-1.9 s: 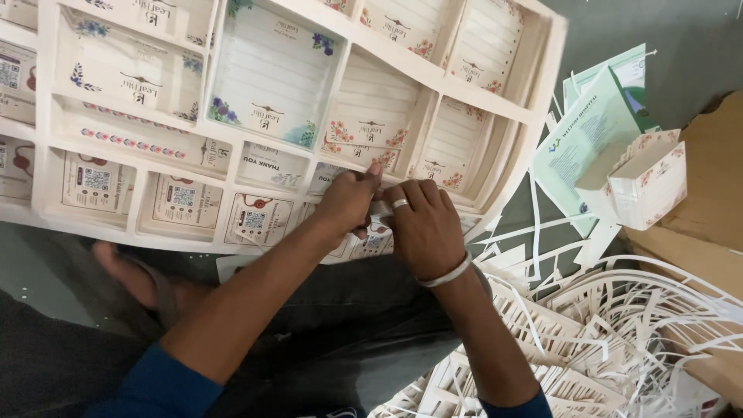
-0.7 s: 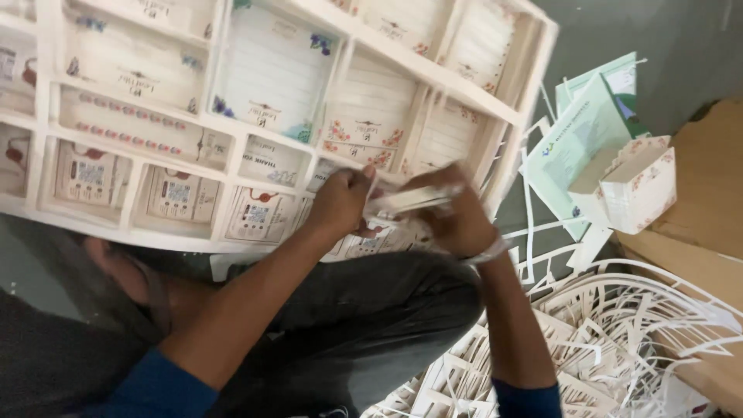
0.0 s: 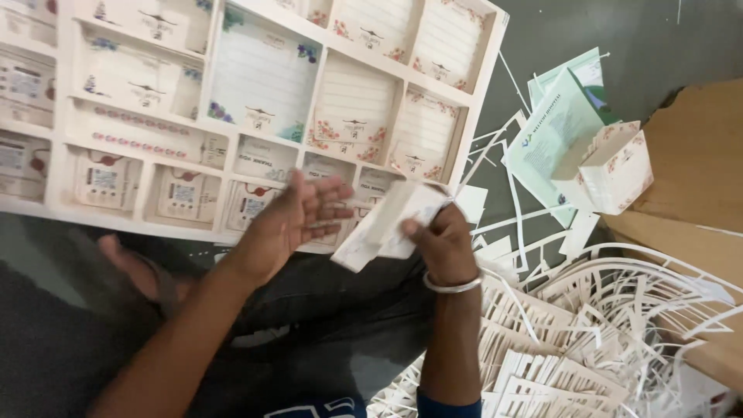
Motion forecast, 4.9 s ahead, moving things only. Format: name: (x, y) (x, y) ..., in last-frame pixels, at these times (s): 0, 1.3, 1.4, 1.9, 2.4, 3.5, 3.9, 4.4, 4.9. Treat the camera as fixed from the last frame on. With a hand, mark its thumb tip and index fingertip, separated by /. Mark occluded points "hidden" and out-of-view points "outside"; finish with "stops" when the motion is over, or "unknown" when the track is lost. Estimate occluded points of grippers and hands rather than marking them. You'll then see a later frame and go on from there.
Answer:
stack of die-cut printed sheets: (238, 79) (238, 79) (238, 79) (238, 79) (238, 79) (238, 79) (238, 79) (233, 68) (225, 64)
bundle of small thank-you cards: (392, 223) (129, 401) (119, 415) (195, 387) (299, 348) hidden hidden hidden hidden
left hand: (300, 182)/(338, 178) (169, 417)/(161, 345) outside/(132, 369) (140, 400)/(118, 406) (314, 394)/(308, 259) (338, 200)/(348, 192) (386, 205)/(394, 179) (393, 196)/(397, 185) (391, 198)/(404, 187)
right hand: (400, 220)/(402, 195) (362, 389)/(383, 366) (356, 398)/(370, 381) (364, 391)/(376, 405) (339, 375)/(337, 335) outside (440, 201)/(458, 178) (427, 202)/(453, 178) (417, 196)/(429, 167)

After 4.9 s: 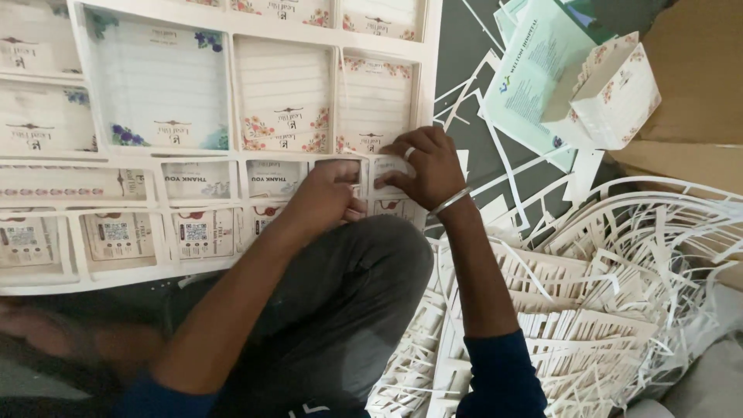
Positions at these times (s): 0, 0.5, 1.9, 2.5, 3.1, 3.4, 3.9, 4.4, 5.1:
stack of die-cut printed sheets: (134, 95) (142, 96) (100, 107) (100, 107) (120, 102) (117, 98) (124, 102) (127, 102) (119, 104)
small printed card: hidden (348, 183) outside hidden hidden hidden hidden hidden hidden
left hand: (354, 193)/(366, 179) (330, 194)/(335, 183) outside (344, 209)/(341, 188) (361, 203)/(351, 180) (374, 190)/(369, 196) (377, 189)/(372, 201) (364, 180)/(366, 198) (361, 180)/(365, 191)
right hand: (383, 185)/(388, 152) (386, 186)/(389, 152) (296, 118)/(297, 112) (394, 175)/(398, 157) (383, 193)/(389, 162) (385, 181)/(395, 170) (381, 166)/(408, 172) (399, 182)/(399, 179) (399, 189)/(394, 179)

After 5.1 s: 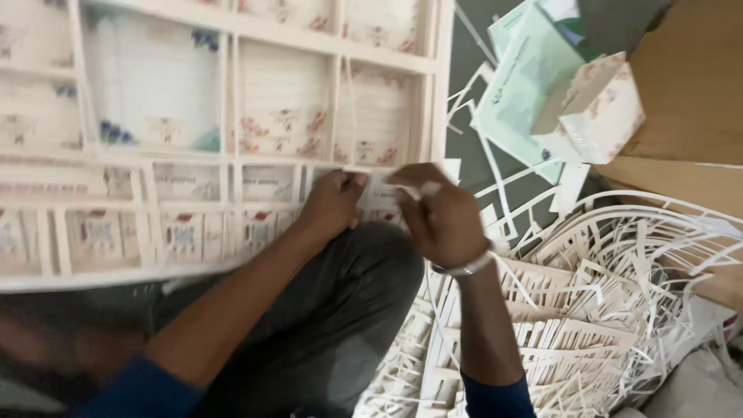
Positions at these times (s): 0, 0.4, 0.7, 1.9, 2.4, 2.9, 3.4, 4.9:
stack of die-cut printed sheets: (125, 88) (124, 84) (122, 89) (125, 87) (130, 91) (142, 83) (113, 81) (113, 81)
bundle of small thank-you cards: (383, 197) (383, 197) (383, 197) (371, 204) (376, 207) (557, 178) (247, 282) hidden
left hand: (365, 176)/(368, 187) (372, 194)/(369, 198) (373, 196)/(369, 198) (366, 165)/(364, 191) (353, 159)/(363, 187) (356, 165)/(369, 182) (307, 202)/(334, 173) (46, 286)/(61, 256)
right hand: (407, 187)/(402, 177) (392, 167)/(405, 172) (389, 167)/(406, 171) (391, 218)/(397, 192) (395, 214)/(397, 190) (516, 188)/(524, 173) (308, 217)/(314, 194) (258, 173)/(246, 156)

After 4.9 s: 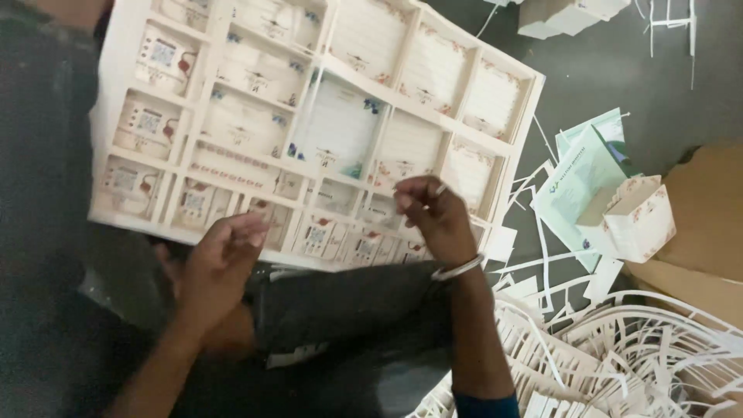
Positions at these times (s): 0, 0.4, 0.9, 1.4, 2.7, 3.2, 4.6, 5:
white paper offcut grid: hidden hidden hidden hidden (281, 178) (390, 175) (647, 292) (565, 299)
bunch of QR-code cards: hidden hidden hidden hidden hidden hidden (434, 294) (394, 294)
left hand: (260, 235)/(262, 220) (295, 236)/(286, 205) (308, 222)/(296, 203) (304, 213)/(294, 207) (81, 291)/(110, 289) (334, 283)/(326, 275) (359, 258)/(326, 185) (436, 347)/(435, 308)
right hand: (409, 197)/(403, 184) (319, 225)/(324, 193) (318, 222)/(317, 193) (321, 220)/(320, 192) (432, 157)/(426, 153) (552, 156)/(536, 151) outside outside

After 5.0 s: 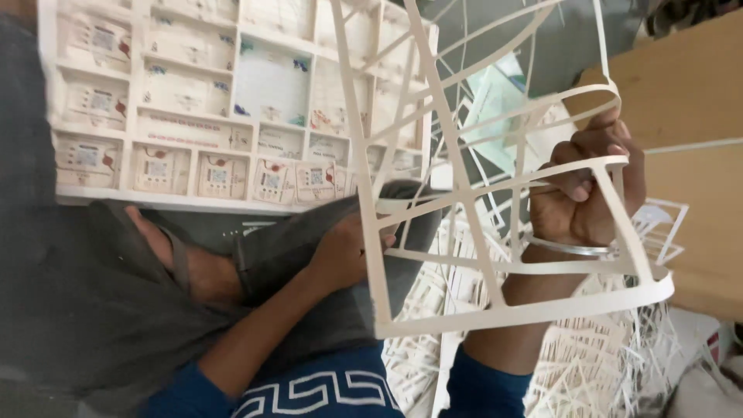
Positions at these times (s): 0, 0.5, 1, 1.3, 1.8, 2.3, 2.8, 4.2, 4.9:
white paper offcut grid: (476, 157) (612, 244) hidden hidden hidden hidden hidden hidden hidden
bunch of QR-code cards: (345, 202) (311, 218) (294, 180) (282, 177) (281, 178) (286, 181) (312, 168) (282, 185) (269, 189)
left hand: (395, 245)/(388, 215) (281, 214)/(294, 207) (268, 195)/(270, 187) (272, 199)/(253, 182) (270, 188)/(270, 152) (272, 188)/(274, 150) (277, 158)/(263, 148) (264, 163)/(294, 150) (278, 193)/(290, 181)
right hand: (632, 131)/(611, 128) (613, 351)/(608, 338) (550, 351)/(565, 343) (340, 175)/(351, 148) (325, 180)/(329, 159) (320, 191)/(325, 161) (332, 177)/(340, 159) (301, 177)/(307, 163) (273, 220)/(267, 141)

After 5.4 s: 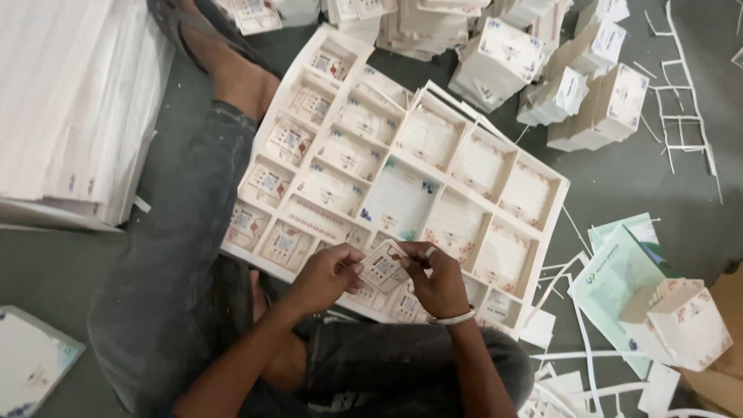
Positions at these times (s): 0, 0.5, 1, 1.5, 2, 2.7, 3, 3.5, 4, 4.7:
bunch of QR-code cards: (385, 266) (368, 8) hidden hidden hidden hidden hidden hidden hidden hidden
left hand: (364, 270)/(367, 263) (350, 26)/(352, 21) (347, 100)/(341, 107) (342, 300)/(340, 271) (351, 293)/(342, 274) (364, 293)/(364, 287) (367, 293)/(368, 288) (362, 283)/(366, 287) (360, 264)/(361, 289) (359, 264)/(359, 291)
right hand: (402, 259)/(400, 246) (430, 223)/(434, 215) (436, 236)/(439, 229) (363, 293)/(369, 272) (367, 298)/(377, 272) (374, 281)/(374, 280) (373, 276)/(376, 279) (373, 275)/(372, 271) (355, 308)/(373, 279) (360, 310)/(368, 282)

